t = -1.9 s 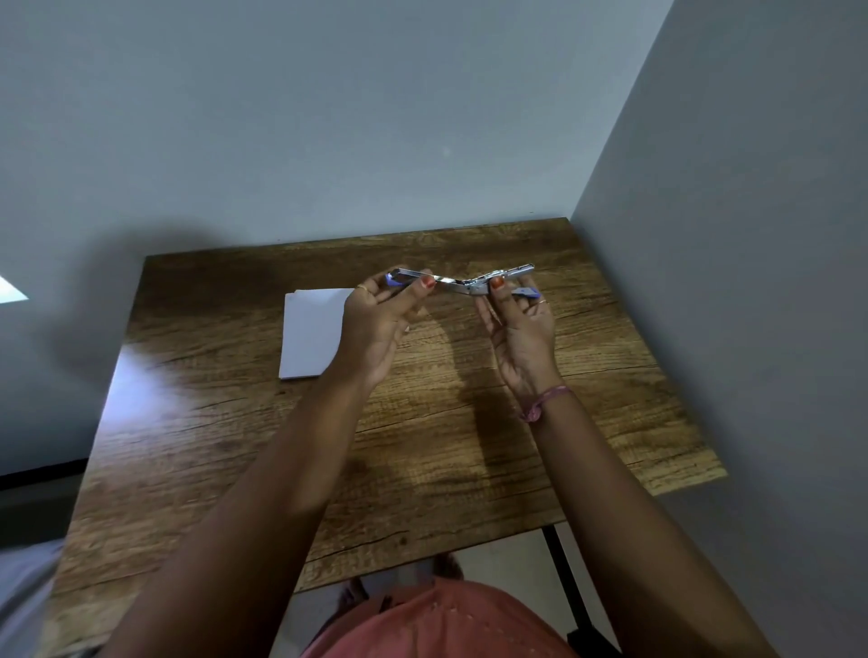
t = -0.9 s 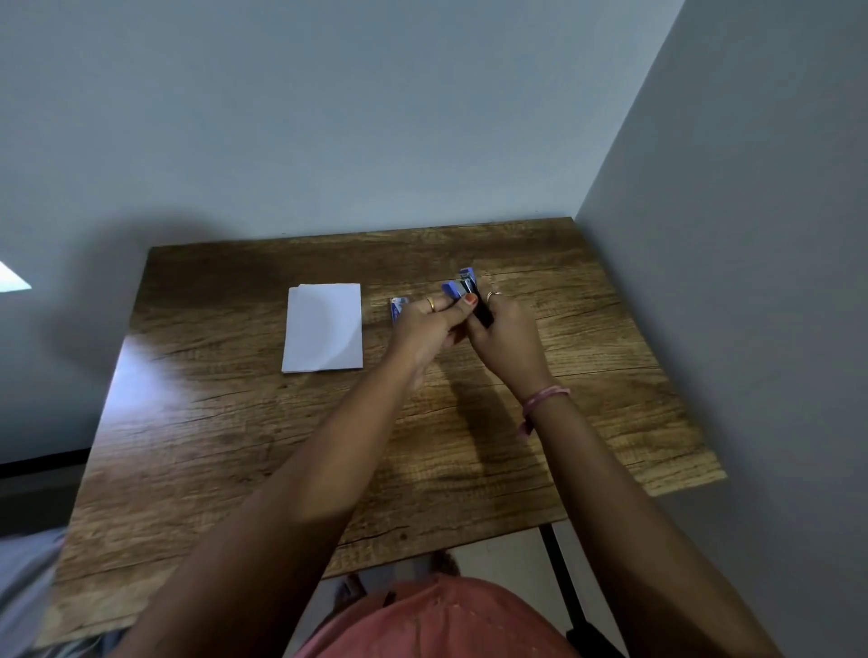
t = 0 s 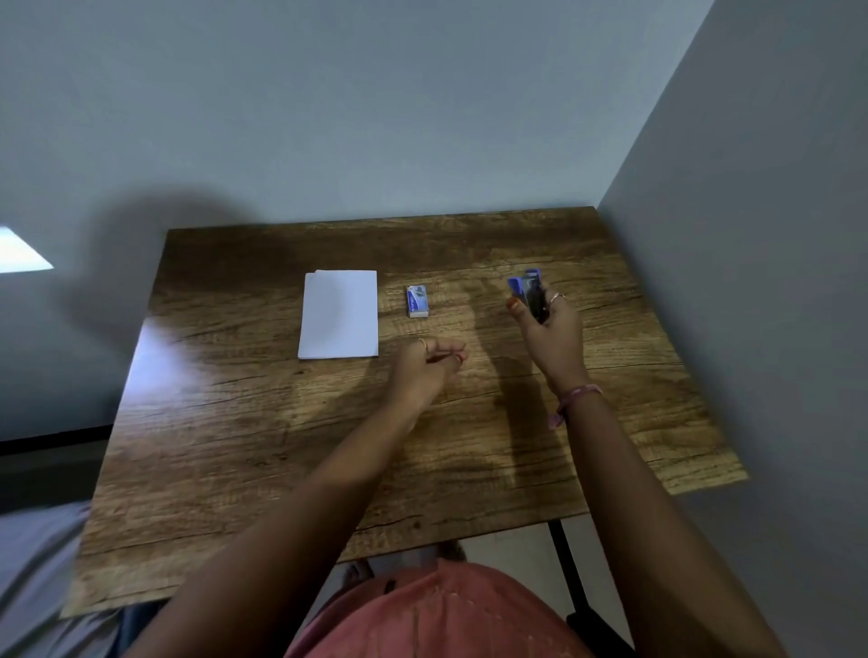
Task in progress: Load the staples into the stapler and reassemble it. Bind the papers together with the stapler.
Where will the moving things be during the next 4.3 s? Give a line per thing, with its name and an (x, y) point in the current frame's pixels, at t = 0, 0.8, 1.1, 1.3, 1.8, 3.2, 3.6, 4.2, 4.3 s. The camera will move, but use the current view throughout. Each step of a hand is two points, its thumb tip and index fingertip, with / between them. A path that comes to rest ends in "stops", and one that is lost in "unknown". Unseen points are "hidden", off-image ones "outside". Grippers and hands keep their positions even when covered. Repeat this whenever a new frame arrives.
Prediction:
blue and silver stapler: (532, 296) (505, 300) (493, 292) (491, 297) (492, 302) (487, 308) stops
stack of white papers: (339, 313) (339, 313) (339, 313) (339, 313) (339, 313) (336, 324) (360, 320) (390, 294) (386, 291)
left hand: (460, 355)/(465, 345) (449, 391)/(457, 384) (448, 390)/(458, 383) (449, 390)/(459, 382) (445, 390)/(457, 386) (330, 336)/(318, 329) (346, 335)/(343, 323) (379, 343)/(374, 336) (376, 340)/(374, 334)
right hand: (509, 301)/(522, 284) (492, 311)/(505, 299) (481, 298)/(504, 282) (479, 300)/(500, 288) (473, 312)/(500, 303) (364, 327)/(370, 320) (395, 332)/(392, 323) (405, 333)/(403, 324) (404, 331)/(403, 328)

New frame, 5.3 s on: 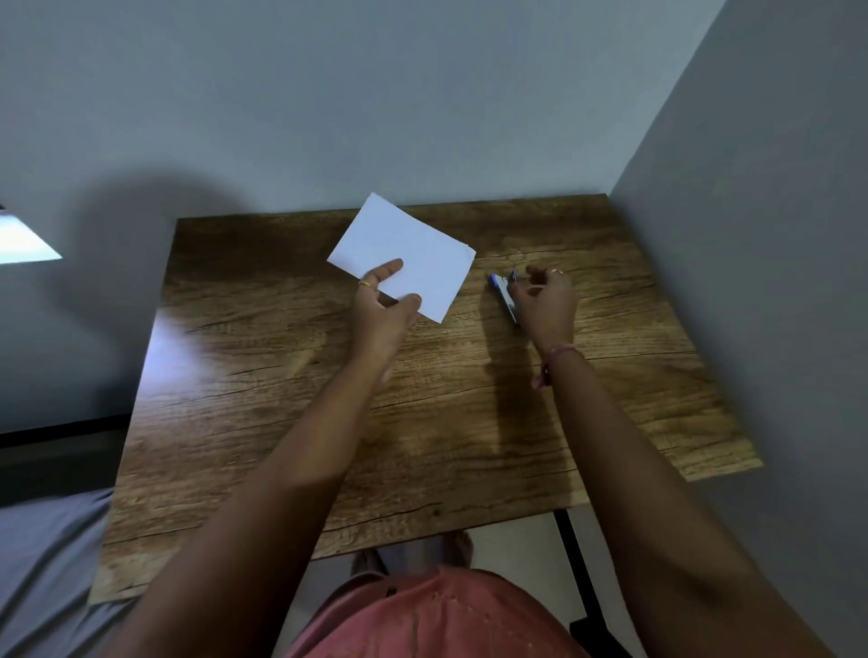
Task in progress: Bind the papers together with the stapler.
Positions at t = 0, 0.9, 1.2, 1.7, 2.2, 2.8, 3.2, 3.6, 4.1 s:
blue and silver stapler: (506, 297) (507, 298) (507, 300) (504, 294) (485, 274) (487, 282) (513, 271) (504, 272) (495, 258)
stack of white papers: (404, 255) (450, 224) (466, 214) (473, 206) (465, 195) (460, 189) (453, 186) (451, 186) (444, 187)
left hand: (421, 297)/(398, 264) (464, 273)/(440, 228) (470, 273)/(455, 221) (464, 257)/(437, 202) (507, 273)/(493, 270) (461, 241)/(469, 241) (452, 241)/(457, 233) (450, 241)/(455, 235) (517, 265)/(488, 238)
right hand: (508, 280)/(526, 272) (516, 269)/(484, 285) (506, 275)/(487, 290) (501, 268)/(484, 283) (485, 271)/(469, 280) (484, 258)/(470, 272) (515, 246)/(498, 252) (505, 248)/(490, 256) (495, 252)/(475, 253)

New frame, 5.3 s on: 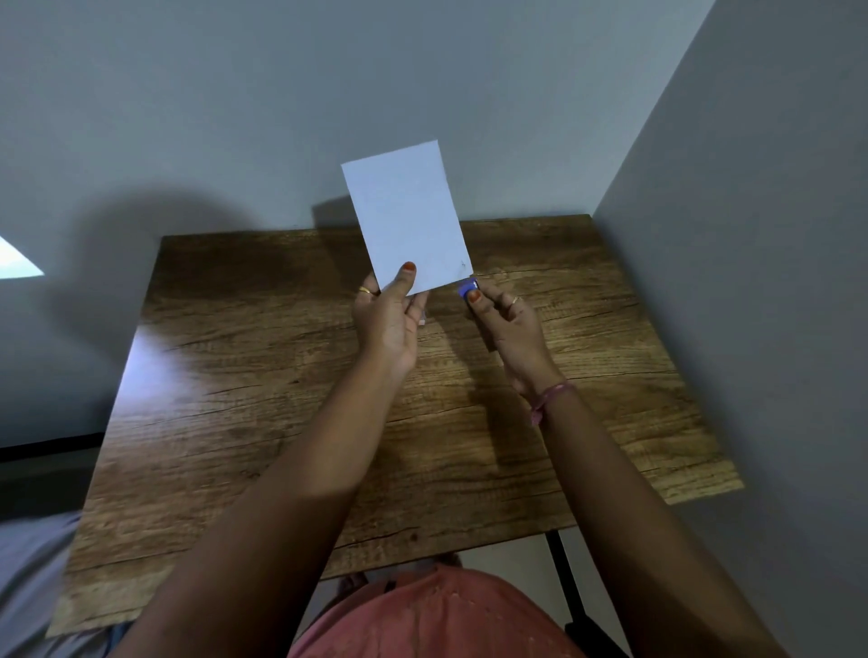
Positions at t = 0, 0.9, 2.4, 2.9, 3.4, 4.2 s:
blue and silver stapler: (473, 300) (491, 333) stops
stack of white papers: (407, 217) (426, 214) (473, 216) (477, 215) (475, 226) (480, 243)
left hand: (416, 270)/(401, 259) (418, 265)/(408, 251) (431, 194)/(436, 167) (437, 176)/(430, 188) (445, 187)/(432, 191) (457, 207)/(448, 188)
right hand: (471, 300)/(468, 290) (491, 234)/(497, 218) (513, 207)/(514, 191) (519, 193)/(509, 197) (514, 214)/(504, 207) (483, 202)/(478, 199)

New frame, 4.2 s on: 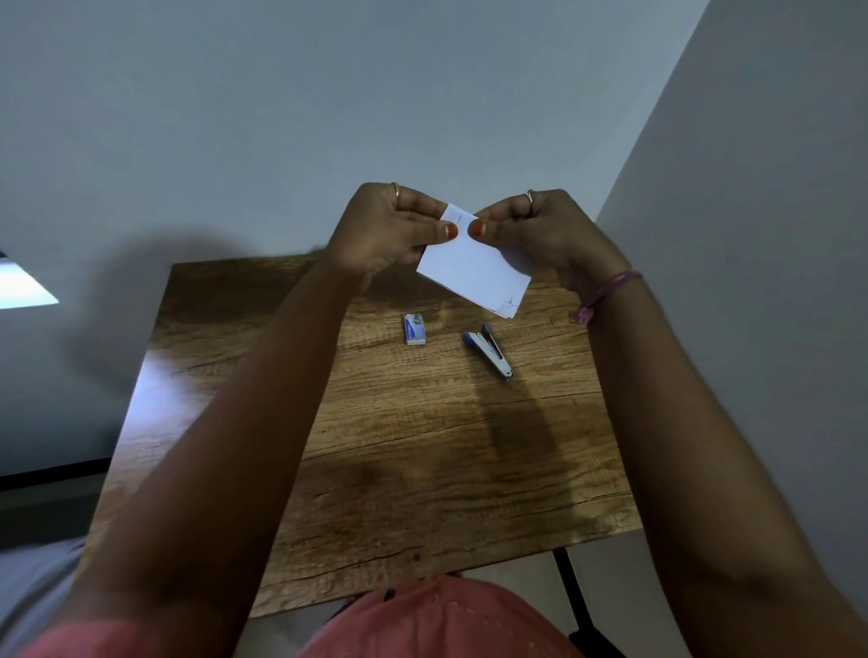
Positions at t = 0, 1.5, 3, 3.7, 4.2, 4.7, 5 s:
blue and silver stapler: (491, 351) (491, 351) (491, 351) (492, 329) (502, 276) (501, 292) (502, 289)
stack of white papers: (475, 265) (451, 281) (455, 237) (446, 229) (475, 215) (494, 227) (498, 223)
left hand: (452, 231)/(443, 214) (448, 204)/(446, 209) (432, 270)/(426, 250) (443, 276)/(435, 234) (461, 262)/(461, 224) (481, 267)/(484, 220) (483, 264)/(452, 240)
right hand: (476, 226)/(472, 223) (474, 270)/(484, 289) (479, 239)/(485, 240) (485, 322)/(480, 325) (506, 251)/(480, 263) (495, 266)/(478, 283) (497, 261)/(478, 276)

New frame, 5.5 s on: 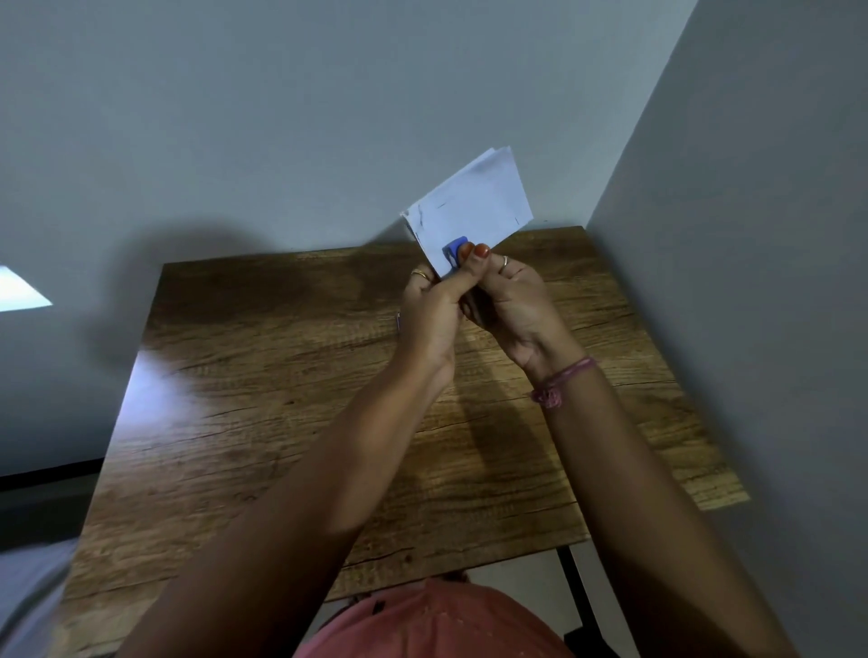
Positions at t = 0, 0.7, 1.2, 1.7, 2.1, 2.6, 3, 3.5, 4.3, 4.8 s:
blue and silver stapler: (464, 269) (465, 278) (477, 275) (474, 271) (460, 265) (464, 265) (486, 284) (497, 316) (467, 319) (460, 314)
stack of white papers: (469, 210) (453, 221) (448, 223) (448, 216) (437, 221) (444, 226) (455, 235) (412, 259) (335, 336) (345, 328)
left hand: (486, 260)/(473, 258) (428, 232)/(451, 231) (424, 229)/(442, 228) (468, 257)/(466, 241) (491, 261)/(466, 245) (488, 267)/(469, 240) (412, 246)/(410, 242) (382, 285)/(371, 282) (336, 361)/(318, 365) (347, 351)/(320, 351)
right hand: (461, 256)/(444, 261) (464, 244)/(450, 265) (479, 239)/(460, 259) (479, 243)/(460, 255) (462, 254)/(439, 253) (464, 257)/(445, 257) (473, 250)/(464, 267) (492, 320)/(483, 307) (465, 325)/(476, 313) (449, 323)/(471, 308)

